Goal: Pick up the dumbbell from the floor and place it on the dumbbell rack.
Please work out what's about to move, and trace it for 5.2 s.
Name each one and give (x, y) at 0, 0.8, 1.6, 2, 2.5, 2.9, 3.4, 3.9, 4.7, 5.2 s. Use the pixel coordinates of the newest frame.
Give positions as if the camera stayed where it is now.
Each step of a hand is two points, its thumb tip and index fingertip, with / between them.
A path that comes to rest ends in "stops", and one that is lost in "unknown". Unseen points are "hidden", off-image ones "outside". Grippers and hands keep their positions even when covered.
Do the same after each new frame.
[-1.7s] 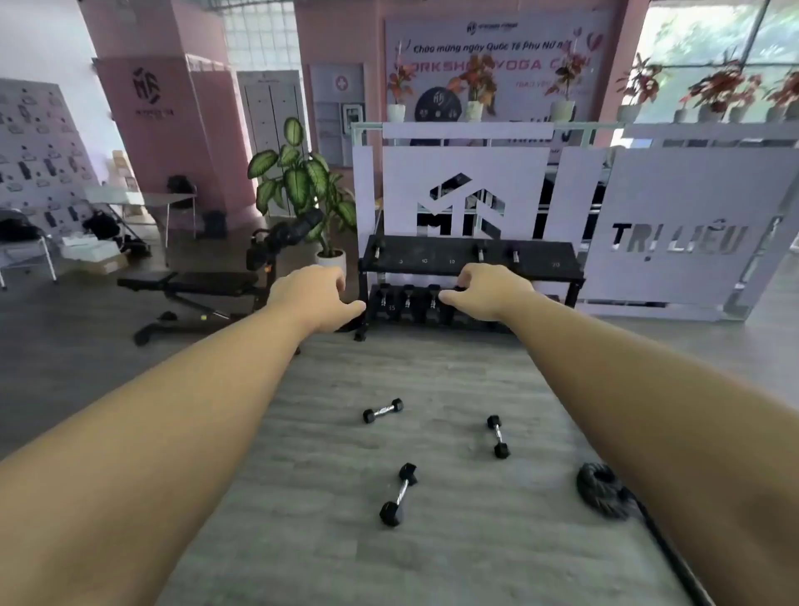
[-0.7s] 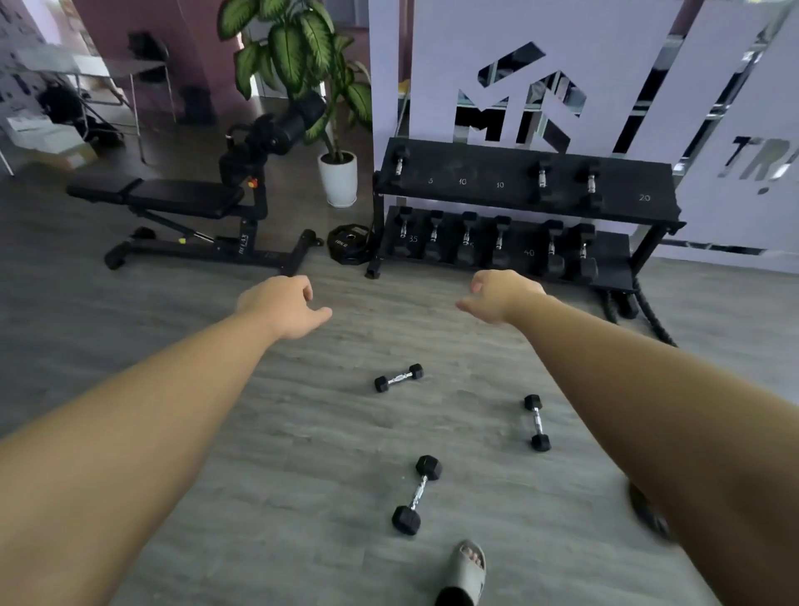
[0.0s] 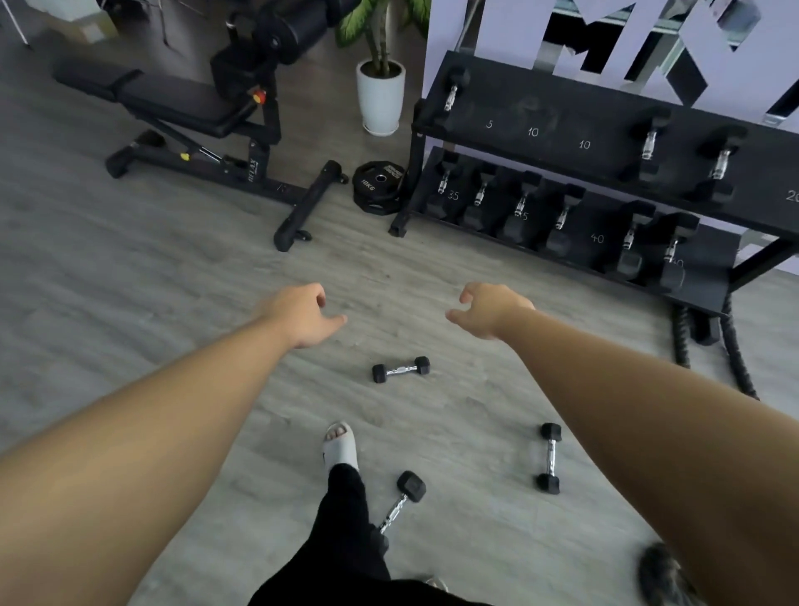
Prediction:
small black hex dumbbell: (401, 370) (401, 370) (402, 372) (403, 339) (439, 176) (469, 77) (492, 71) (506, 78) (491, 121) (492, 116)
left hand: (350, 310)/(325, 302) (376, 303)/(363, 305) (388, 369)/(375, 370) (390, 330)/(379, 330) (428, 157)/(412, 147) (463, 51)/(456, 34) (497, 37)/(503, 17) (512, 48)/(525, 31) (498, 93)/(513, 84) (499, 84)/(506, 81)
right hand: (448, 305)/(463, 296) (413, 300)/(419, 301) (414, 364)/(420, 361) (419, 335)/(423, 334) (458, 183)/(464, 186) (482, 93)/(491, 101) (493, 91)/(505, 98) (499, 88)/(509, 103) (486, 124)/(495, 136) (495, 114)/(501, 120)

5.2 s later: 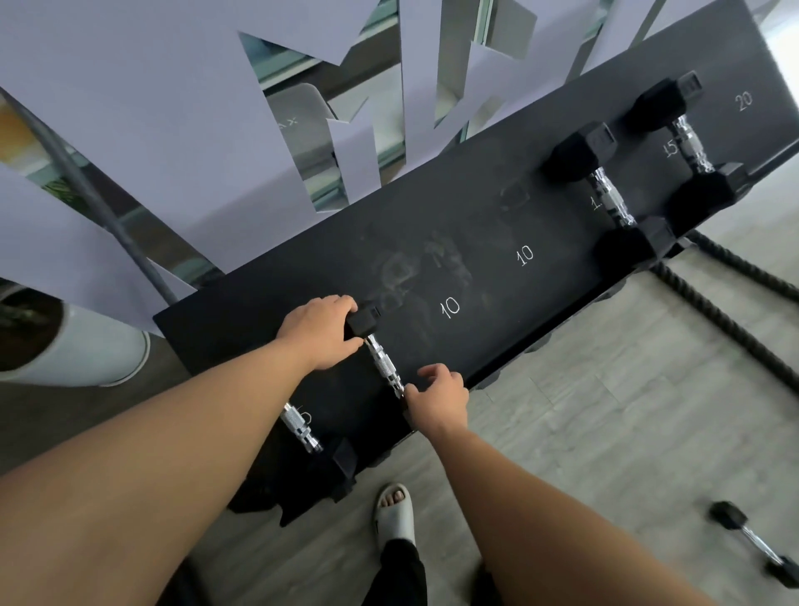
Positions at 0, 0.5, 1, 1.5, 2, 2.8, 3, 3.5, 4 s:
medium black hex dumbbell: (298, 426) (298, 426) (298, 426) (295, 419) (304, 409) (310, 404) (310, 404) (326, 358) (420, 283)
left hand: (361, 337)/(353, 307) (277, 404)/(256, 374) (272, 426)/(254, 373) (272, 406)/(264, 351) (264, 396)/(271, 342) (268, 396)/(257, 336) (267, 397)/(257, 338) (256, 363)/(244, 295) (390, 271)/(378, 198)
right hand: (411, 386)/(420, 374) (406, 418)/(407, 393) (358, 465)/(362, 433) (296, 480)/(327, 439) (291, 481)/(353, 431) (311, 452)/(358, 463) (310, 451)/(356, 463) (316, 418)/(376, 431) (448, 343)/(493, 372)

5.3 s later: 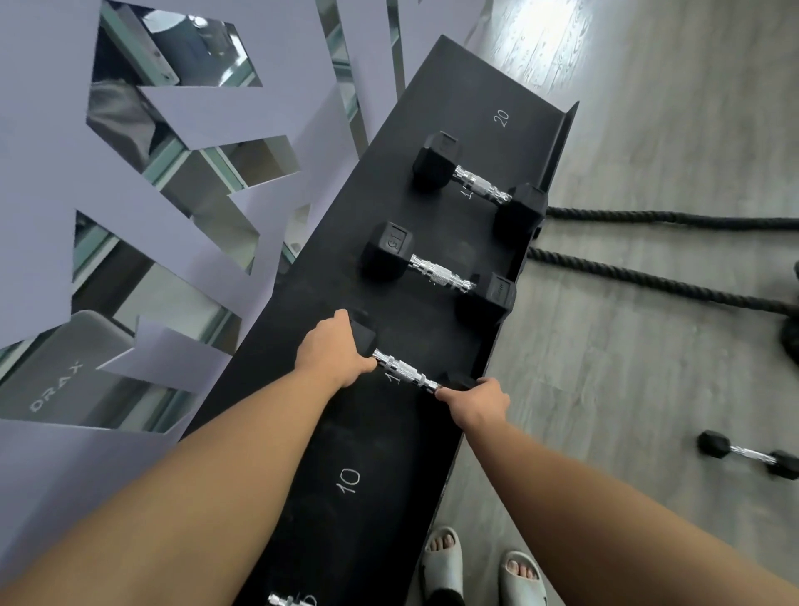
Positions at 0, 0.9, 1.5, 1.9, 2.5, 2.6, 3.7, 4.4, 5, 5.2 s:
small black hex dumbbell: (750, 454) (750, 454) (750, 454) (750, 454) (750, 454) (750, 454) (755, 453) (731, 451) outside outside
left hand: (372, 360)/(343, 323) (397, 353)/(386, 332) outside/(778, 307) outside outside outside (766, 433)/(733, 426) (735, 442)/(713, 431) outside/(784, 312) outside
right hand: (438, 392)/(475, 388) (503, 351)/(508, 337) outside outside outside outside outside (774, 452)/(782, 449) outside outside

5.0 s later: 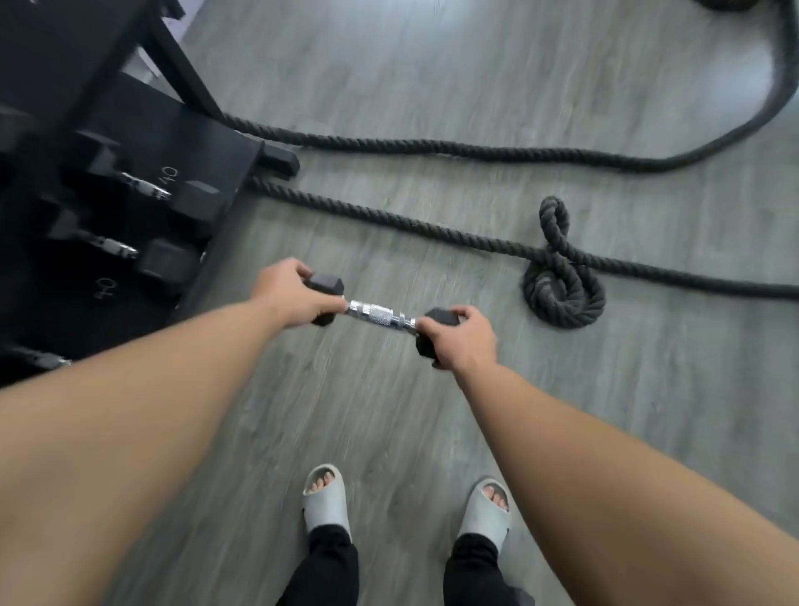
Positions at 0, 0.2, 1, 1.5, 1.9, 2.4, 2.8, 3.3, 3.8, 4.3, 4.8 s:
small black hex dumbbell: (380, 315) (335, 298) outside hidden outside outside outside outside hidden hidden hidden
left hand: (351, 301)/(318, 279) (288, 286)/(239, 259) unknown
right hand: (418, 320)/(440, 314) (392, 298)/(428, 281) outside outside outside outside outside outside outside unknown

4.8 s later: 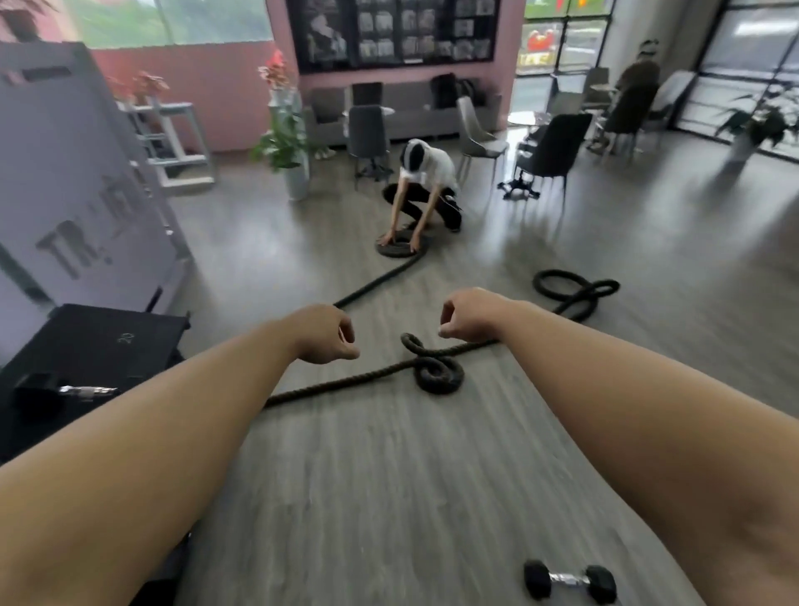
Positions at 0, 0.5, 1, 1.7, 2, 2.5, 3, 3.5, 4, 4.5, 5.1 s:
medium black hex dumbbell: (569, 581) (569, 581) (569, 581) (569, 581) (569, 581) (569, 581) (569, 579) (553, 532) (493, 459) (348, 489) (53, 605)
left hand: (360, 352)/(350, 344) (490, 349)/(479, 343) (544, 294)/(531, 290) (616, 415)/(592, 412) (590, 473)/(566, 471) (560, 537)/(537, 533) (553, 572)/(529, 565) (536, 530)/(512, 527) (474, 466)/(446, 464) (312, 504)/(266, 503) outside
right hand: (439, 333)/(445, 331) (597, 356)/(603, 358) (621, 300)/(627, 301) (656, 396)/(651, 394) (661, 471)/(663, 473) (595, 539)/(603, 539) (585, 574)/(588, 570) (566, 523)/(566, 519) (508, 444)/(501, 434) (365, 471)/(360, 454) (97, 569)/(107, 551)

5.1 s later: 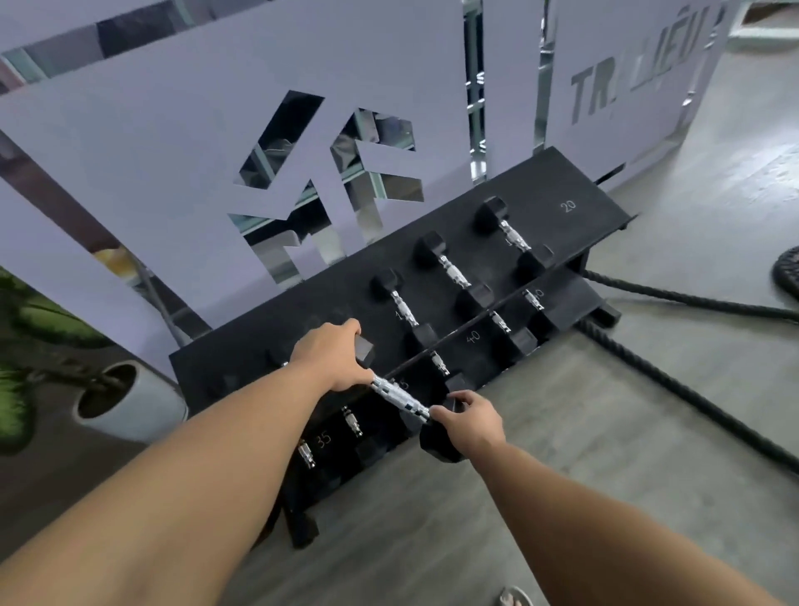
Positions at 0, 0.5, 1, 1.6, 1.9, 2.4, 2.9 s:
medium black hex dumbbell: (398, 396) (334, 332) (340, 331) (338, 344) (335, 345) (340, 344) (343, 344)
left hand: (369, 365)/(354, 328) (318, 308)/(314, 280) (329, 308)/(332, 289) (319, 328)/(327, 308) (321, 329)/(317, 303) (329, 325)/(326, 303) (332, 324)/(328, 300)
right hand: (427, 399)/(440, 388) (351, 337)/(367, 337) (357, 341)/(376, 343) (353, 359)/(375, 363) stops

